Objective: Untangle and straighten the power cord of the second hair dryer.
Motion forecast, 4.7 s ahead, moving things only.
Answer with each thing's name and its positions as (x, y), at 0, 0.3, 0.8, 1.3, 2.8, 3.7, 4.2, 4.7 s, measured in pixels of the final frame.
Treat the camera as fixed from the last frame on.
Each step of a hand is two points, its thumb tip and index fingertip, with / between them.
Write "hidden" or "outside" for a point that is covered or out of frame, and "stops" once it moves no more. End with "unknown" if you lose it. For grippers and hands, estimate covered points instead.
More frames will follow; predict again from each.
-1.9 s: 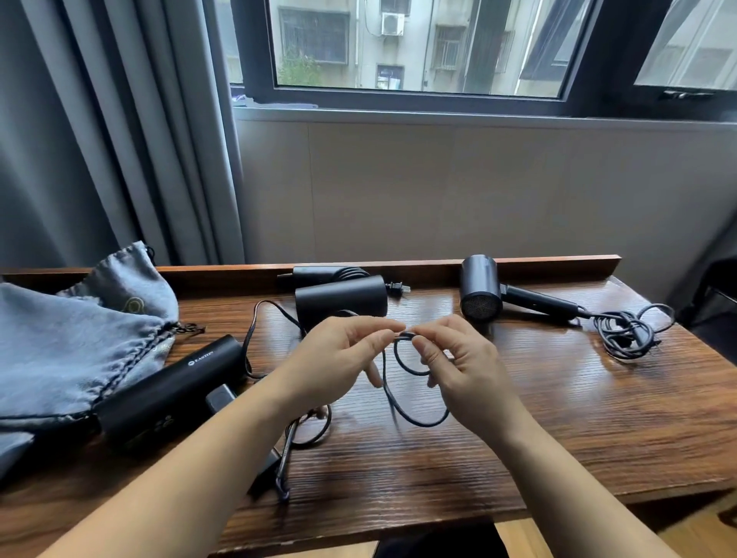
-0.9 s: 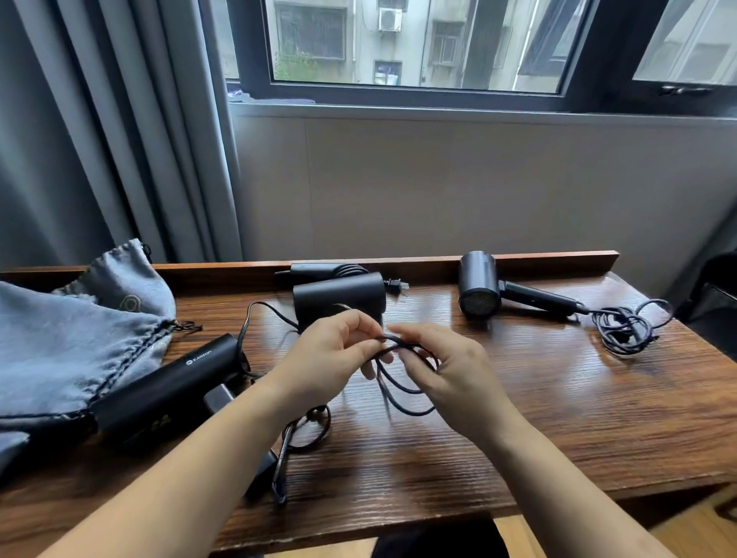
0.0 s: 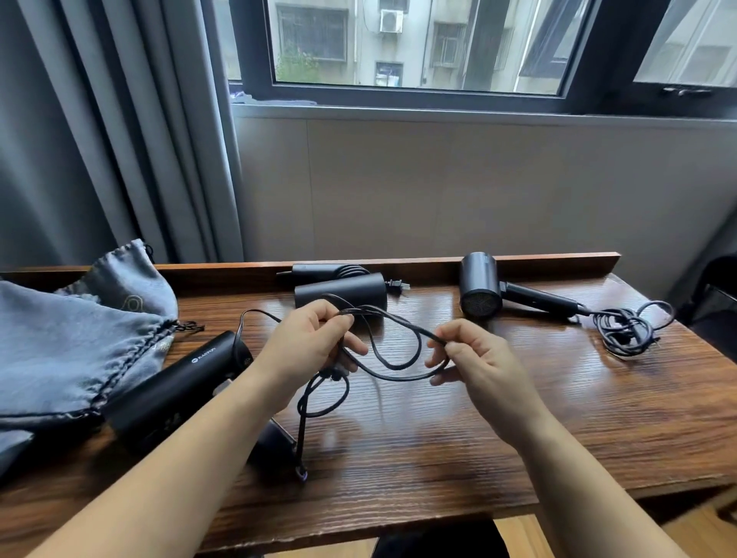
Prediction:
black power cord with plug: (374, 351) (375, 349) (381, 358) (350, 348) (361, 376) (377, 375) (398, 358) (382, 347)
left hand: (347, 314)/(343, 328) (346, 311)/(344, 333) (391, 366)/(382, 357) (354, 296)/(370, 308) (334, 290)/(356, 294) (375, 345)/(367, 359) (380, 352)/(381, 358) (303, 304)/(305, 309)
right hand: (448, 345)/(429, 347) (449, 329)/(442, 308) (421, 336)/(400, 336) (380, 380)/(371, 334) (358, 396)/(352, 394) (391, 379)/(397, 371) (425, 354)/(415, 321) (462, 367)/(450, 363)

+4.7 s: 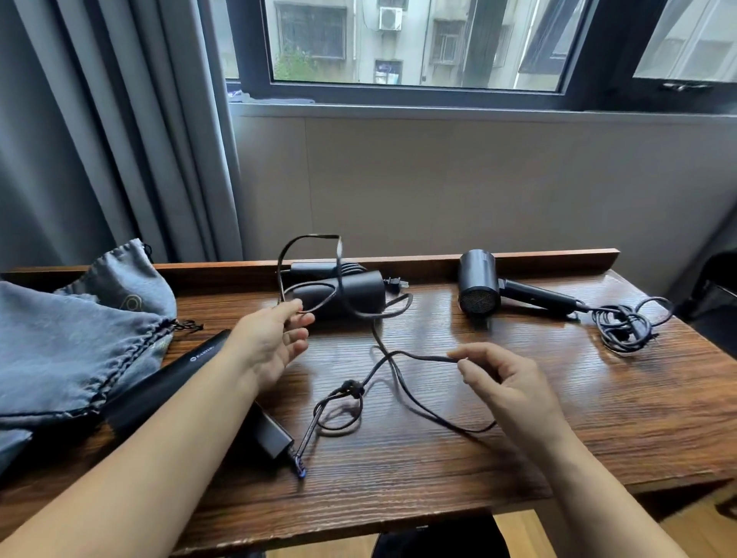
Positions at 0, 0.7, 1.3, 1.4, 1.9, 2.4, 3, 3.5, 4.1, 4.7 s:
black folding hair dryer: (170, 383) (170, 383) (170, 383) (170, 383) (170, 383) (170, 383) (170, 383) (170, 383) (190, 385) (186, 396)
black power cord with plug: (380, 345) (402, 359) (398, 360) (392, 365) (374, 380) (367, 385) (357, 383) (346, 374) (324, 381) (330, 382)
left hand: (301, 302)/(303, 308) (371, 400)/(379, 388) (364, 397)/(352, 394) (363, 399)/(354, 395) (326, 391)/(335, 394) (347, 397)/(352, 389) (344, 384)/(344, 382) (290, 394)/(304, 350) (220, 359)/(232, 316) (322, 395)/(333, 392)
right hand: (460, 364)/(448, 360) (514, 322)/(500, 322) (366, 419)/(387, 396) (371, 413)/(381, 386) (389, 404)/(389, 390) (385, 402)/(373, 395) (386, 397)/(384, 397) (378, 370)/(383, 390) (373, 367)/(359, 381) (365, 376)/(356, 400)

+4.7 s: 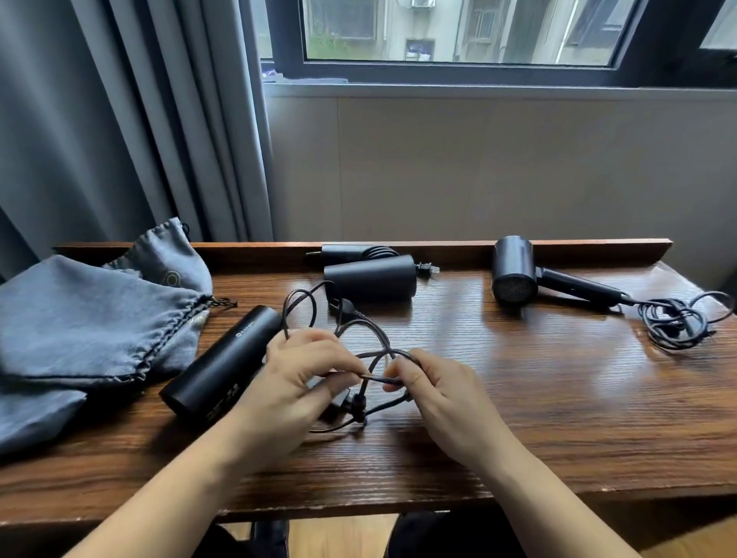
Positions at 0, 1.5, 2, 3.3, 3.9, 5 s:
black folding hair dryer: (225, 366) (225, 366) (234, 362) (231, 367) (231, 367) (241, 366)
black power cord with plug: (363, 362) (364, 371) (367, 358) (378, 340) (354, 284) (401, 360)
left hand: (356, 374)/(366, 372) (363, 378)/(373, 377) (263, 301)/(275, 285) (399, 375)/(398, 375) (334, 243)/(352, 241) (285, 331)/(280, 285)
right hand: (398, 359)/(388, 382) (376, 386)/(385, 410) (388, 373)/(392, 385) (423, 348)/(417, 350) (430, 367)/(426, 373) (428, 322)/(430, 337)

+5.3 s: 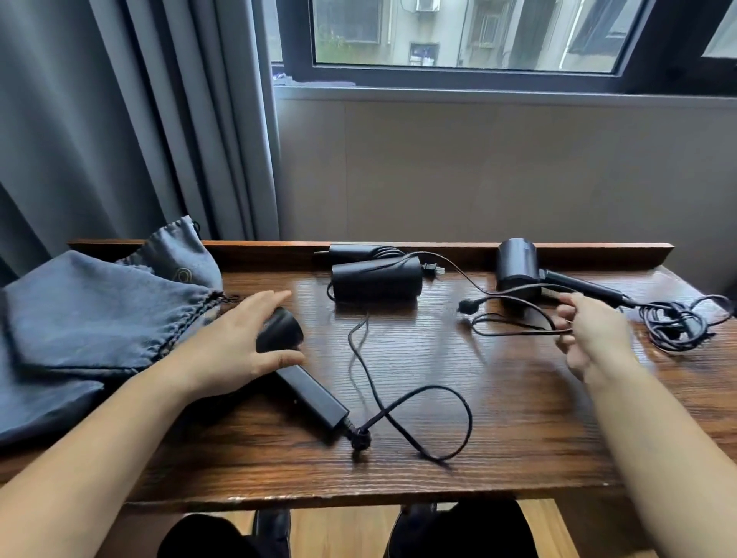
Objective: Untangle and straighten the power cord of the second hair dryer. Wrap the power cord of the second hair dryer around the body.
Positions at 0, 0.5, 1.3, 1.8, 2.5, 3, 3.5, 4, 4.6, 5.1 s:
black folding hair dryer: (253, 357) (245, 356) (227, 357) (233, 359) (233, 359) (233, 359) (233, 359) (233, 359) (250, 361) (258, 364)
black power cord with plug: (461, 301) (468, 306) (481, 325) (474, 301) (461, 309) (517, 239) (502, 297) (501, 291) (493, 293) (492, 306)
left hand: (304, 356)/(291, 289) (356, 428)/(363, 398) (351, 372)/(351, 362) (391, 349)/(410, 344) (367, 296)/(391, 286) (368, 292)/(387, 288) (382, 314)/(390, 309) (406, 337)/(445, 304) (288, 334)/(275, 287) (279, 346)/(256, 334)
right hand: (571, 298)/(555, 293) (380, 392)/(389, 365) (462, 363)/(459, 337) (438, 345)/(441, 325) (495, 334)/(500, 335) (598, 314)/(567, 280) (449, 340)/(444, 310) (407, 348)/(414, 319) (456, 308)/(464, 348) (332, 390)/(339, 347)

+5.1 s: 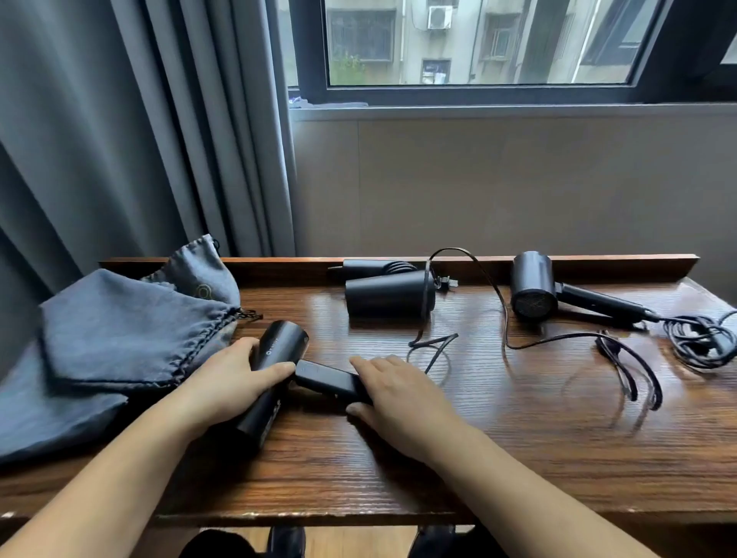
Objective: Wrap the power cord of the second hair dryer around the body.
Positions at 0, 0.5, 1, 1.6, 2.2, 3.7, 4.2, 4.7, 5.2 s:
black folding hair dryer: (273, 380) (308, 349) (329, 331) (360, 321) (370, 359) (323, 320) (358, 380) (344, 327) (322, 307)
black power cord with plug: (504, 322) (504, 322) (504, 322) (504, 322) (504, 322) (477, 340) (477, 353) (509, 335) (514, 353)
left hand: (294, 361)/(272, 349) (324, 321)/(326, 306) (339, 302)/(337, 296) (377, 367)/(356, 285) (365, 341)/(360, 313) (331, 308)/(315, 289) (366, 384)/(369, 336) (341, 304)/(368, 309) (331, 301)/(313, 278)
right hand: (346, 406)/(352, 363) (391, 371)/(399, 365) (395, 344)/(387, 354) (416, 322)/(389, 339) (402, 354)/(400, 332) (383, 396)/(384, 394) (423, 328)/(431, 313) (418, 333)/(412, 336) (384, 377)/(398, 386)

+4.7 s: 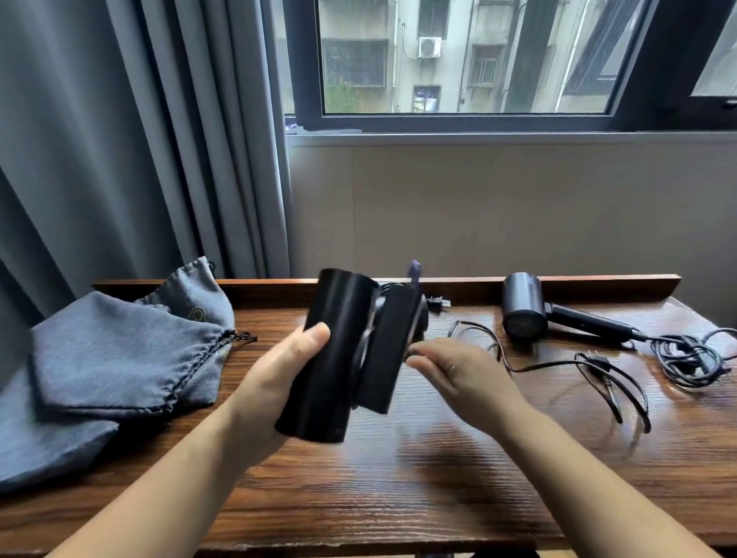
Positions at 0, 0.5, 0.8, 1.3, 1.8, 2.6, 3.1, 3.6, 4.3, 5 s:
black folding hair dryer: (340, 354) (318, 332) (351, 389) (335, 425) (336, 329) (352, 350) (343, 416) (342, 335) (322, 328) (336, 404)
black power cord with plug: (501, 357) (506, 375) (569, 393) (498, 409) (496, 410) (450, 445) (505, 435) (483, 344) (466, 360) (388, 393)
left hand: (336, 329)/(363, 333) (326, 324)/(308, 301) (359, 389)/(365, 353) (331, 392)/(364, 400) (318, 310)/(353, 306) (363, 366)/(352, 304) (343, 393)/(371, 382) (326, 310)/(370, 316) (340, 336)/(307, 291) (332, 371)/(374, 388)
right hand: (412, 356)/(406, 358) (379, 401)/(393, 410) (403, 384)/(399, 382) (435, 361)/(444, 361) (388, 390)/(373, 375) (404, 389)/(402, 402) (418, 380)/(426, 376) (399, 357)/(404, 366) (388, 413)/(390, 418) (442, 346)/(442, 351)

